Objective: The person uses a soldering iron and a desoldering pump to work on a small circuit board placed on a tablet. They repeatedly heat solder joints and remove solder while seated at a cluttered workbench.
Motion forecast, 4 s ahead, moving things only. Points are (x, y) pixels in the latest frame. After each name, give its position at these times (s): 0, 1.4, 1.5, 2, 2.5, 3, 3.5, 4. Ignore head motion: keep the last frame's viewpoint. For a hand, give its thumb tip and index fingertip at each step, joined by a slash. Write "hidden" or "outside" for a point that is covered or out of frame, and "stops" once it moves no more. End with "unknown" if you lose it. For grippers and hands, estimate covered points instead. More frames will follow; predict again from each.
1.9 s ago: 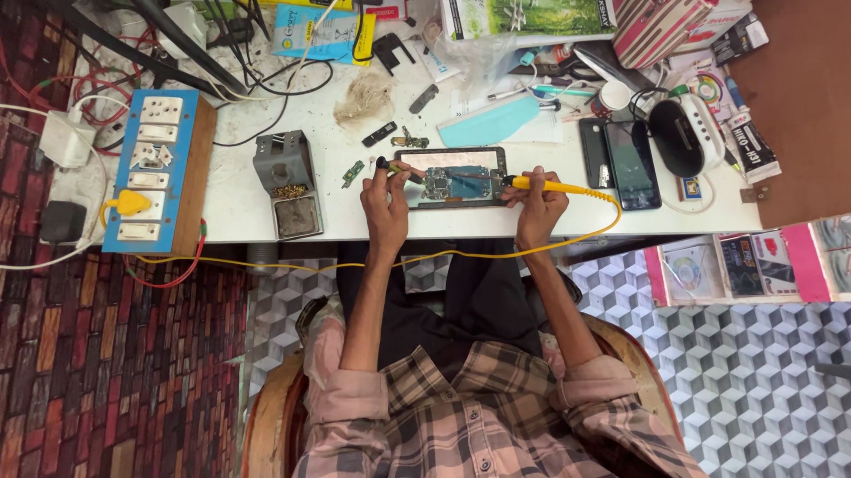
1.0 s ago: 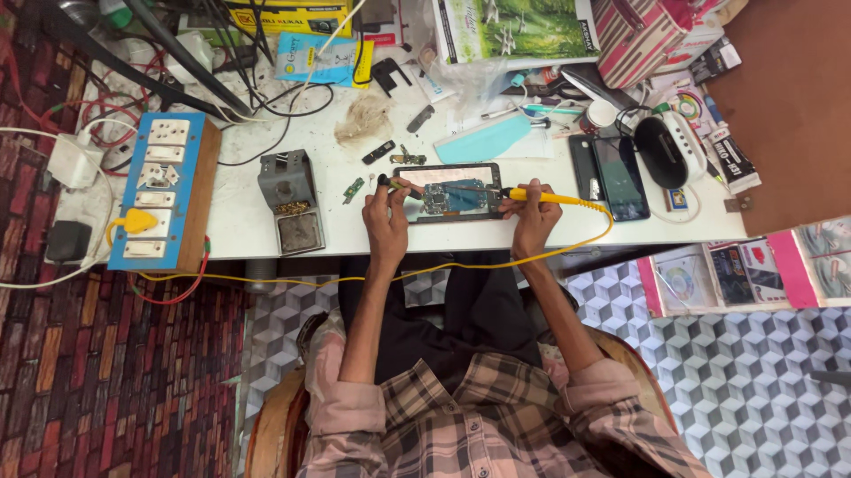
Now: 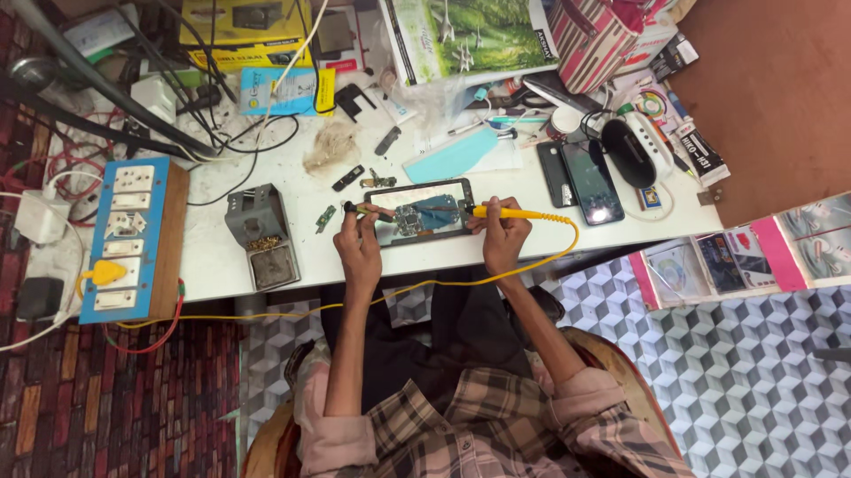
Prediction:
yellow soldering iron: (481, 211) (452, 164) (454, 167) (460, 193) (482, 200) (488, 211) stops
right hand: (494, 198)/(484, 208) (432, 163)/(443, 174) (432, 165)/(447, 178) (460, 176)/(469, 199) (498, 184)/(485, 199) (504, 195)/(487, 208) stops

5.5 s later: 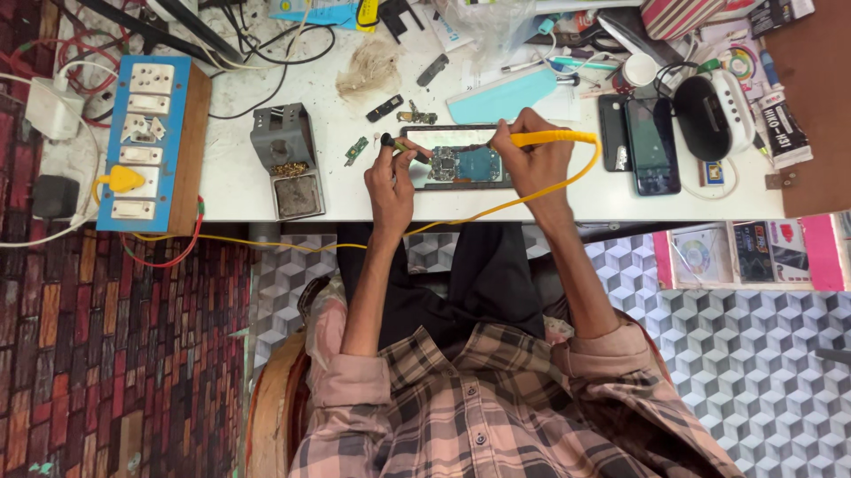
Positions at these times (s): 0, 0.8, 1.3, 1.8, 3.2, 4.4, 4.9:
yellow soldering iron: (512, 139) (516, 131) (521, 124) (513, 125) (534, 163) (527, 171) (520, 124)
right hand: (497, 123)/(514, 147) (495, 120)/(509, 141) (496, 114)/(508, 131) (488, 115)/(507, 134) (551, 148)/(533, 162) (542, 153)/(530, 169) (515, 108)/(528, 133)

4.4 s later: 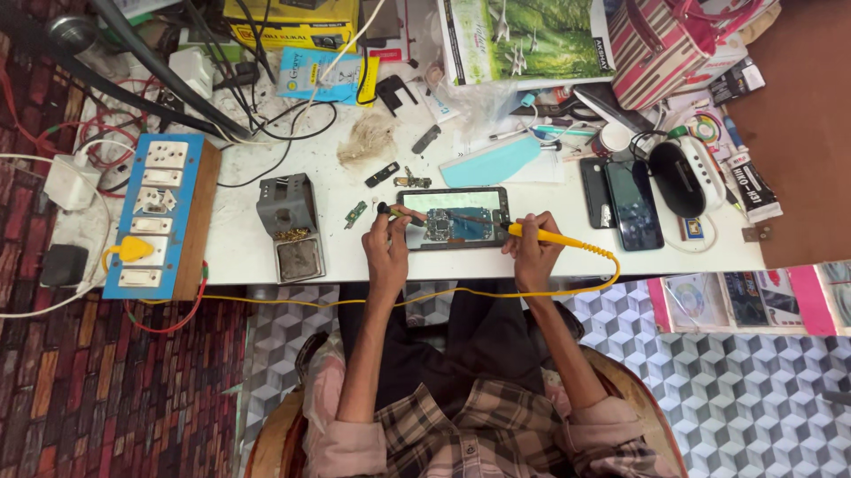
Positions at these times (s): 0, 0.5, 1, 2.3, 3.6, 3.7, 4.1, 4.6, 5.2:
yellow soldering iron: (519, 230) (509, 189) (496, 172) (508, 225) (531, 228) stops
right hand: (532, 214)/(521, 228) (504, 175)/(517, 197) (481, 167)/(493, 174) (500, 214)/(506, 226) (547, 218)/(539, 225) (545, 218)/(538, 225) stops

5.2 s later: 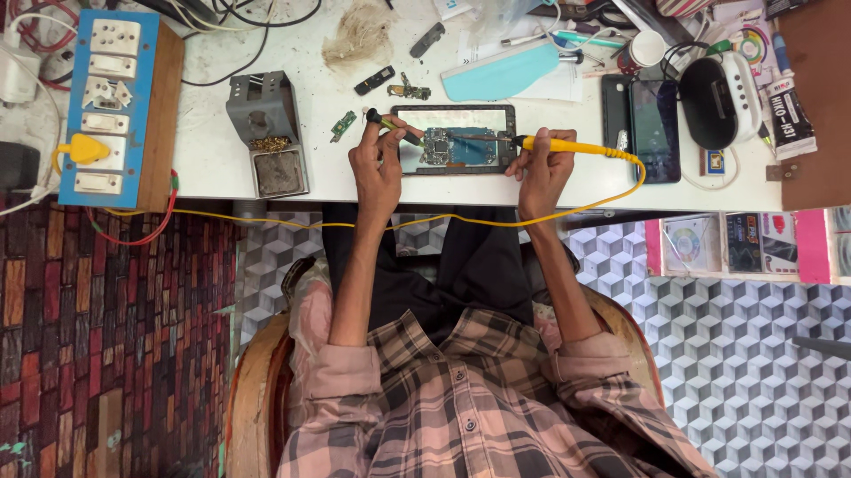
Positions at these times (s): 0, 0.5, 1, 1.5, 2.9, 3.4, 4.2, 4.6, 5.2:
yellow soldering iron: (532, 142) (522, 144) (504, 138) (511, 110) (542, 155) (539, 149) stops
blue circuit board: (460, 146) (460, 146) (460, 146) (460, 146) (460, 146) (459, 142) (460, 141) (460, 140) (458, 127)
right hand: (547, 128)/(540, 141) (532, 130)/(532, 142) (503, 121)/(510, 137) (503, 93)/(517, 107) (560, 139)/(547, 151) (562, 136)/(542, 147) (553, 137)/(536, 151) stops

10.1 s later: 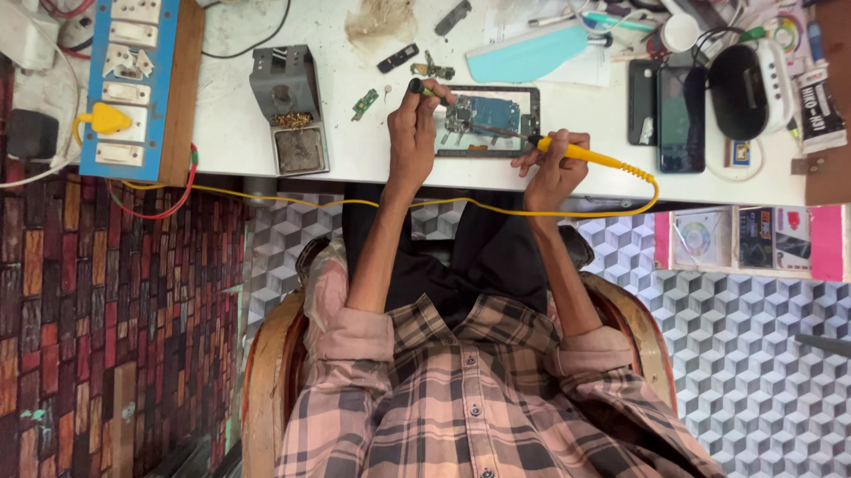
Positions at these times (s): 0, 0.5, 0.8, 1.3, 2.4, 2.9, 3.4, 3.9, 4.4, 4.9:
left hand: (435, 91)/(446, 90) (428, 88)/(442, 90) (427, 88)/(439, 87) (421, 86)/(433, 83) stops

